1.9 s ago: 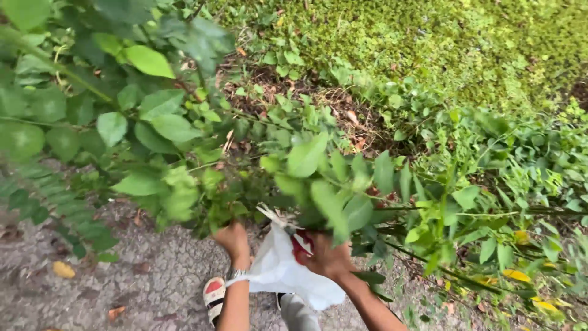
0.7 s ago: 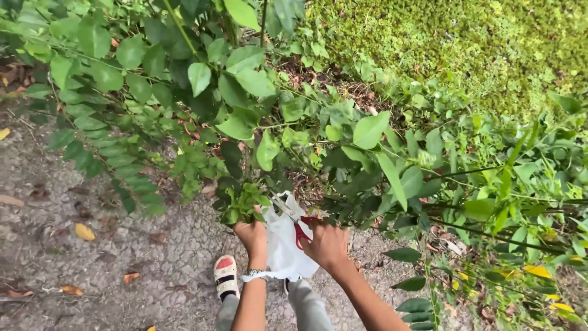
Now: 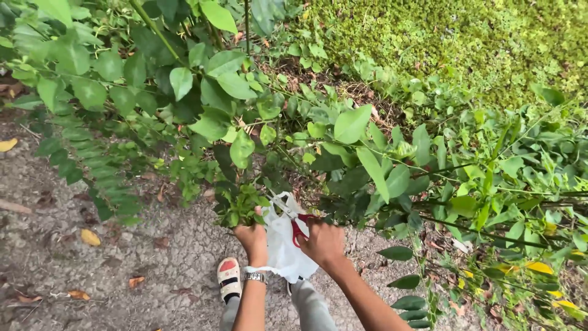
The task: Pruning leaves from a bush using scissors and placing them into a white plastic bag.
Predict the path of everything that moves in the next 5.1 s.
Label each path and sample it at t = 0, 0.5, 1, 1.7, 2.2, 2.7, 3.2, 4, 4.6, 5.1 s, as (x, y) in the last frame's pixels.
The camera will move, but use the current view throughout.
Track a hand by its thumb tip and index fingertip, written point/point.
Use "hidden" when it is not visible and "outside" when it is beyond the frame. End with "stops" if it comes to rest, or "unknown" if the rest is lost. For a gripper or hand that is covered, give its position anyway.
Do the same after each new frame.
red-handled scissors: (293, 217) (306, 210) (313, 285) outside (8, 324) (49, 170) (54, 175) (58, 170) (45, 140) (68, 151)
white plastic bag: (286, 246) (289, 245) outside outside outside outside (75, 185) (80, 180) (64, 186) (90, 178)
bunch of green leafy sprigs: (242, 205) (239, 205) (187, 283) outside outside outside (51, 107) (52, 115) (32, 121) (40, 112)
left hand: (258, 208)/(255, 207) (258, 212)/(263, 215) (204, 306)/(211, 301) outside outside outside (67, 124)/(68, 130) (61, 122)/(71, 120) (37, 120)/(59, 124) (49, 116)/(58, 113)
right hand: (300, 237)/(306, 222) (312, 230)/(313, 215) (309, 294)/(315, 290) outside/(69, 327) outside (45, 185)/(46, 184) (36, 199)/(60, 197) (41, 182)/(69, 184) (50, 156)/(61, 140) (61, 160)/(81, 152)

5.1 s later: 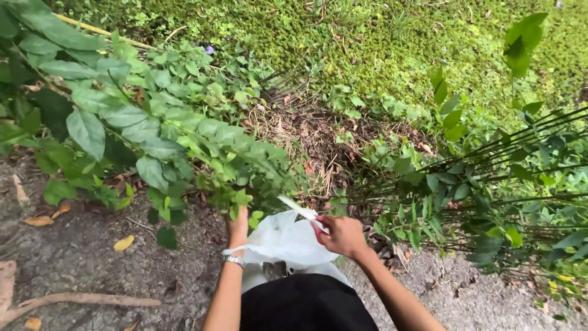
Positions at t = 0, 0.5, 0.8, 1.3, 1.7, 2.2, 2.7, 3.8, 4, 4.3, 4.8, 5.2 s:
red-handled scissors: (312, 220) (311, 205) (298, 209) (293, 206) (327, 202) (320, 179) (261, 134) (201, 60) (239, 71) (222, 103) (176, 44) (160, 53)
white plastic bag: (287, 241) (288, 248) (289, 249) (287, 246) (286, 236) (263, 260) (210, 280) (82, 226) (80, 224) (147, 225) (115, 216) (185, 179)
bunch of green leafy sprigs: (234, 198) (262, 188) (272, 181) (269, 175) (256, 184) (148, 294) outside outside outside outside outside outside
left hand: (244, 198)/(244, 195) (261, 184)/(259, 177) (268, 182)/(265, 176) (268, 184)/(265, 180) (255, 188)/(257, 190) (190, 275)/(199, 272) (27, 196)/(20, 162) outside outside outside outside (102, 8)/outside
right hand: (316, 228)/(318, 219) (312, 217)/(319, 209) (298, 220)/(307, 211) (296, 212)/(303, 213) (329, 214)/(331, 208) (322, 195)/(318, 190) (282, 155)/(272, 129) (211, 87)/(213, 70) (248, 97)/(250, 78) (231, 123)/(232, 110) (190, 76)/(215, 69) (174, 80)/(186, 60)

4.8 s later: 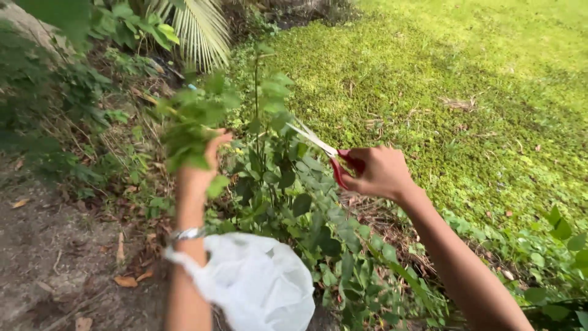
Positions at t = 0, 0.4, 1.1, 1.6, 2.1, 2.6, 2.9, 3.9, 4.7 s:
red-handled scissors: (332, 154) (318, 158) (312, 150) (311, 158) (307, 158) (386, 179) (400, 232) outside outside
white plastic bag: (259, 280) (307, 257) (306, 254) (300, 252) (307, 253) (279, 280) (271, 301) outside outside
bunch of green leafy sprigs: (195, 127) (271, 112) (262, 104) (258, 99) (255, 112) (164, 180) (149, 232) outside outside
left hand: (217, 142)/(225, 136) (282, 129)/(274, 118) (273, 123)/(266, 118) (264, 117)/(268, 131) (262, 128)/(267, 125) (178, 186)/(191, 182) (165, 241)/(177, 240) outside outside
right hand: (340, 175)/(353, 171) (327, 177)/(331, 164) (321, 171)/(326, 158) (316, 177)/(324, 165) (316, 170)/(311, 160) (387, 200)/(385, 196) (400, 244)/(395, 238) outside outside

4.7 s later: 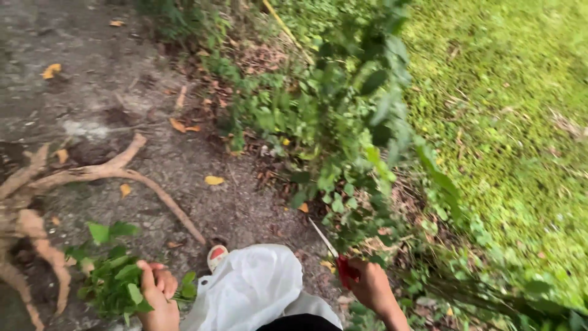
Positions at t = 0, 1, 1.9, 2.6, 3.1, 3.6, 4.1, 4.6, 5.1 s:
red-handled scissors: (337, 257) (274, 153) (245, 42) (196, 13) (179, 3) (216, 25) outside outside outside
white plastic bag: (250, 289) (199, 205) (154, 48) (181, 36) outside (194, 25) outside outside outside
bunch of green leafy sprigs: (115, 274) (110, 199) outside (156, 6) outside outside outside outside outside
left hand: (140, 261)/(158, 269) (138, 203)/(149, 207) (25, 21)/(44, 29) (162, 12)/(160, 8) outside (181, 10)/(179, 4) outside outside outside
right hand: (343, 275)/(344, 267) (275, 167)/(280, 164) (243, 51)/(251, 47) (188, 16)/(201, 21) (173, 3)/(184, 4) (209, 25)/(217, 28) outside outside outside

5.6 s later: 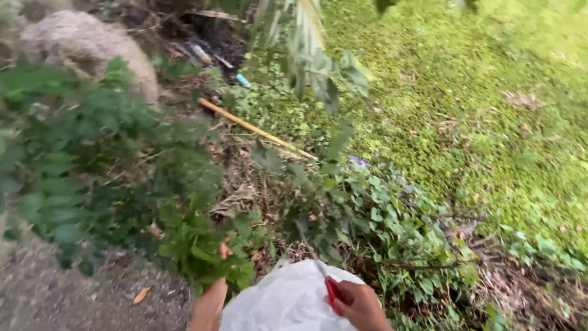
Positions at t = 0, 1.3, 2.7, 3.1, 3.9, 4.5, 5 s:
red-handled scissors: (329, 283) (206, 192) (219, 144) (237, 98) (234, 97) (202, 109) (201, 103)
white plastic bag: (289, 302) (154, 234) (177, 182) (178, 180) (186, 176) (169, 175) (165, 182)
bunch of green leafy sprigs: (200, 246) (70, 178) (122, 103) (122, 106) (116, 102) (109, 98) (104, 98)
left hand: (221, 242)/(215, 230) (85, 187)/(99, 187) (137, 122)/(146, 127) (136, 122)/(146, 126) (133, 122)/(142, 128) (126, 117)/(135, 119) (123, 117)/(133, 118)
right hand: (329, 295)/(334, 293) (192, 196)/(215, 200) (206, 147)/(219, 161) (233, 86)/(235, 115) (231, 93)/(227, 107) (215, 112)/(199, 130) (210, 104)/(204, 119)

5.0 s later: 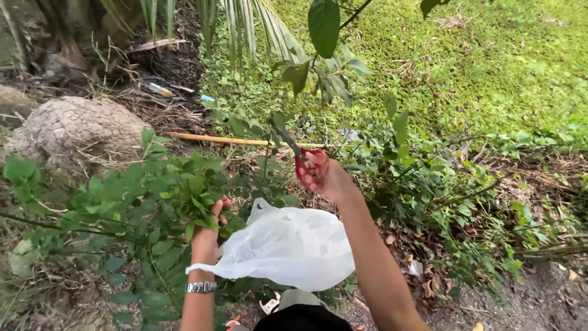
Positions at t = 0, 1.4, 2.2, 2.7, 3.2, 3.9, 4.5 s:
red-handled scissors: (300, 154) (300, 145) (305, 161) (280, 183) (283, 200) (287, 214) (209, 227)
white plastic bag: (292, 246) (295, 247) (286, 229) (292, 242) (312, 242) (331, 249) (235, 263)
bunch of green leafy sprigs: (193, 193) (191, 202) (189, 201) (207, 197) (231, 183) (231, 181) (75, 285)
left hand: (220, 203)/(225, 199) (217, 210)/(224, 207) (217, 210)/(224, 206) (226, 211)/(229, 205) (243, 200)/(234, 192) (242, 213)/(225, 203) (140, 287)/(120, 282)
right hand: (309, 152)/(309, 168) (315, 139)/(308, 161) (318, 155)/(308, 175) (284, 203)/(302, 198) (290, 212)/(290, 202) (303, 215)/(303, 213) (225, 247)/(228, 224)

